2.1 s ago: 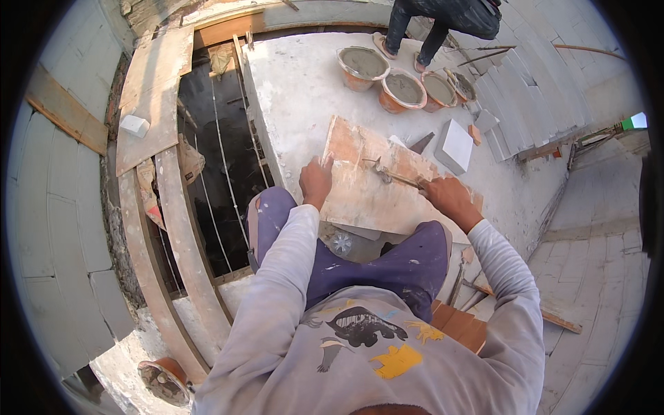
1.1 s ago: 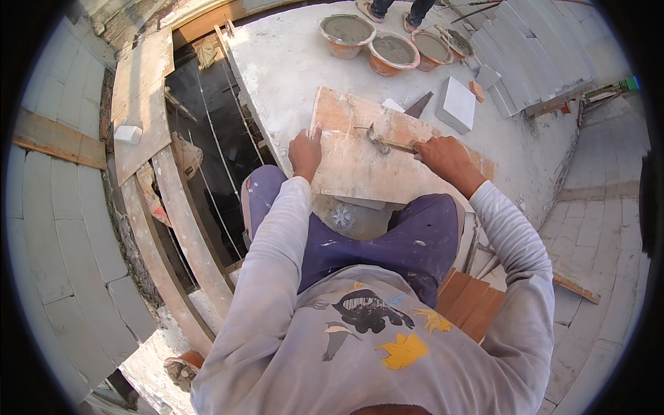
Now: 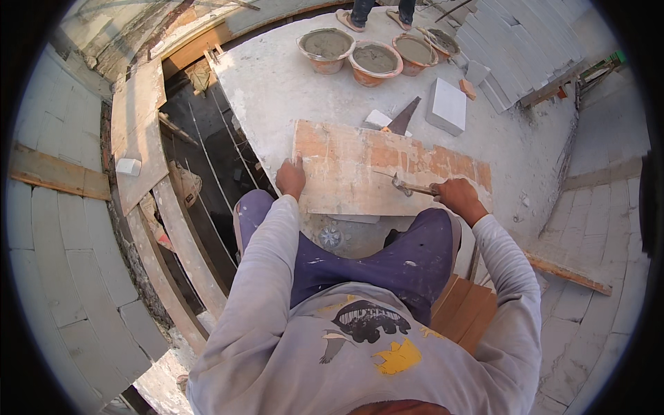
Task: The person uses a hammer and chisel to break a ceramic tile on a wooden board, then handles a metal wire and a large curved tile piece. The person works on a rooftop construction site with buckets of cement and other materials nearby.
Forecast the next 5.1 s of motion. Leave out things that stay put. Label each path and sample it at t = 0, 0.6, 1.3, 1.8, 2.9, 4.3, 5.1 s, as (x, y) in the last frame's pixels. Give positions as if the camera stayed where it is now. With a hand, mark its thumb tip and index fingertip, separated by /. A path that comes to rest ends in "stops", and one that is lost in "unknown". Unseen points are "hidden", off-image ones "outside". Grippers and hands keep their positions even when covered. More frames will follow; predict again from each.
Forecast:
claw hammer with wooden handle: (415, 188) (384, 195) (374, 210) (411, 180) (351, 177) (346, 179) (373, 189)
worn plywood board: (386, 174) (399, 176) stops
thin metal nail: (382, 173) (349, 178) (307, 170) (309, 167) hidden hidden hidden
left hand: (301, 156)/(291, 165) (342, 184)/(352, 175) (318, 166)/(313, 171) (317, 164)/(314, 168) (323, 170)/(320, 168) (326, 170)/(324, 170) (331, 174)/(320, 159)
right hand: (438, 201)/(439, 192) (412, 208)/(409, 195) (389, 230)/(393, 228) (405, 215)/(402, 213) (357, 210)/(362, 202) (356, 210)/(361, 202) (377, 210)/(377, 211)

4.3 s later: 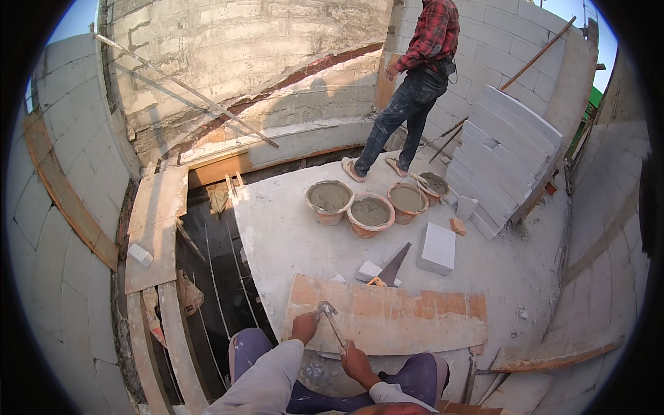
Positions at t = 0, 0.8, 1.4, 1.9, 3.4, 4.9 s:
claw hammer with wooden handle: (334, 325) (359, 334) stops
left hand: (319, 315)/(317, 315) (322, 320)/(313, 306) (318, 315)/(309, 305) (305, 311)/(297, 305) (311, 311)/(307, 293) (292, 316)/(275, 312)
right hand: (341, 351)/(347, 344) (362, 352)/(363, 353) (370, 342)/(368, 339) (367, 343)/(365, 340) (367, 351)/(367, 344) (366, 349)/(366, 344)

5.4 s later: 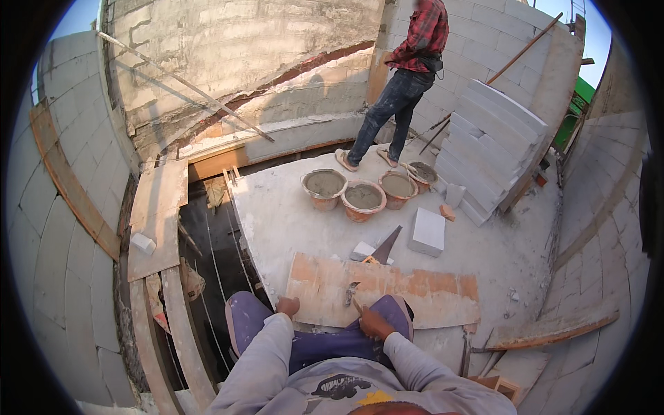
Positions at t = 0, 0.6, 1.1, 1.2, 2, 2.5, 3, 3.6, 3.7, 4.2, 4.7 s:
claw hammer with wooden handle: (356, 302) (356, 301) (364, 299) (361, 296) (383, 241) (382, 256) (355, 274) (358, 274) (370, 278) (400, 280) (388, 277)
left hand: (296, 299)/(279, 298) (298, 301)/(286, 306) (294, 291)/(281, 302) (295, 289)/(283, 299) (290, 287)/(282, 297) (292, 284)/(285, 295) (291, 285)/(286, 295) (293, 285)/(283, 293) (294, 286)/(283, 292) (294, 294)/(284, 298) (399, 299)/(394, 292)
right hand: (362, 318)/(364, 314) (368, 314)/(366, 309) (368, 321)/(373, 313) (365, 318)/(370, 311) (364, 277)/(376, 261) (362, 289)/(374, 274) (352, 300)/(360, 288) (360, 302)/(362, 299) (367, 304)/(370, 299) (374, 296)/(377, 298) (401, 317)/(406, 297)

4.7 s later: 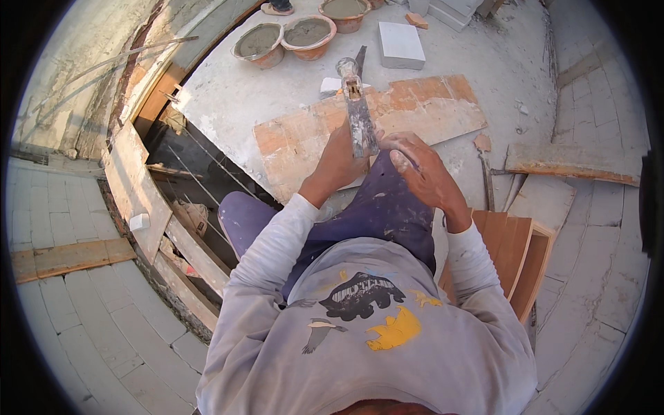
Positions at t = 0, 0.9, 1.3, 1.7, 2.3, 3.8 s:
claw hammer with wooden handle: (356, 112) (452, 170) (500, 127) (487, 138) (458, 163) (335, 131)
left hand: (381, 136)/(372, 128) (273, 154)/(263, 140) (259, 168)/(249, 159) (250, 175)/(245, 169) (256, 168)/(254, 164) (277, 156)/(279, 171)
right hand: (391, 161)/(390, 131) (455, 179)/(464, 175) (506, 133)/(516, 135) (492, 138)/(500, 140) (458, 158)/(467, 158) (331, 137)/(339, 133)

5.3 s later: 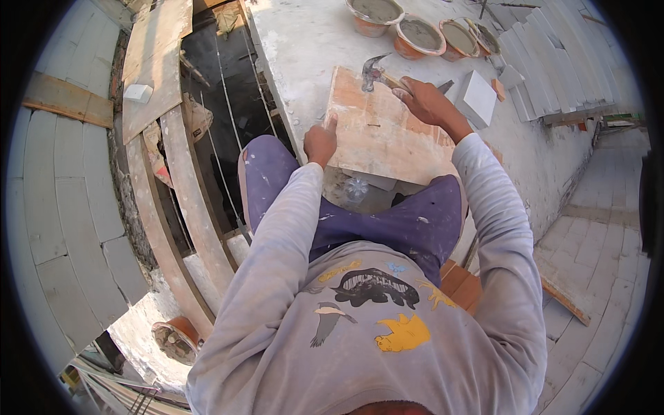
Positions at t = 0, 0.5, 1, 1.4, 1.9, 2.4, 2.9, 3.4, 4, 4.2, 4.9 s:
claw hammer with wooden handle: (390, 82) (411, 105) (400, 140) (405, 133) (418, 128) (416, 132) (418, 153) (424, 149) (420, 132) (421, 163) (430, 141)
worn plywood board: (405, 133) (405, 131) (407, 134) (409, 135) (413, 140) (414, 140) (420, 141) (422, 147) (420, 147) (422, 144) (413, 137)
left hand: (335, 116)/(323, 132) (335, 115)/(322, 131) (337, 117)/(322, 133) (337, 119)/(322, 137) (343, 122)/(328, 140) (344, 120)/(330, 137) (348, 123)/(334, 141) (353, 127)/(338, 145) (355, 129)/(341, 144) (358, 129)/(347, 145) (354, 124)/(345, 141)
right hand: (400, 91)/(404, 84) (419, 125)/(420, 116) (401, 134)/(404, 133) (411, 135)/(413, 136) (408, 126)/(410, 124) (410, 131)/(413, 133) (423, 159)/(424, 152) (432, 154)/(427, 147) (416, 130)/(420, 133) (428, 172)/(433, 162) (431, 143)/(432, 134)

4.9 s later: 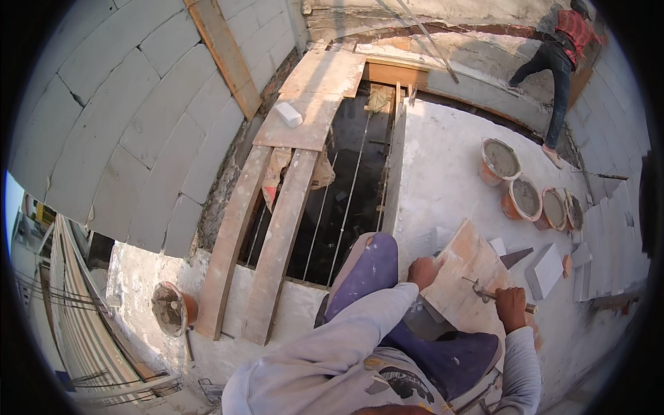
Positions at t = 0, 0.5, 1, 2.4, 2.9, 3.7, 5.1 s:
claw hammer with wooden handle: (494, 297) (489, 296) (488, 296) hidden (457, 385) hidden hidden
worn plywood board: (481, 288) (481, 294) (479, 297) (470, 307) (504, 335) stops
thin metal nail: (468, 279) (468, 279) (481, 268) hidden hidden hidden hidden
left hand: (446, 257)/(432, 266) (444, 256)/(426, 265) (442, 260)/(426, 269) (422, 252)/(412, 260) (441, 241)/(428, 236) (494, 330)/(483, 323) outside
right hand: (494, 299)/(497, 292) (498, 303)/(500, 299) (488, 298)/(498, 300) (425, 389)/(431, 388) (445, 407)/(447, 407) unknown

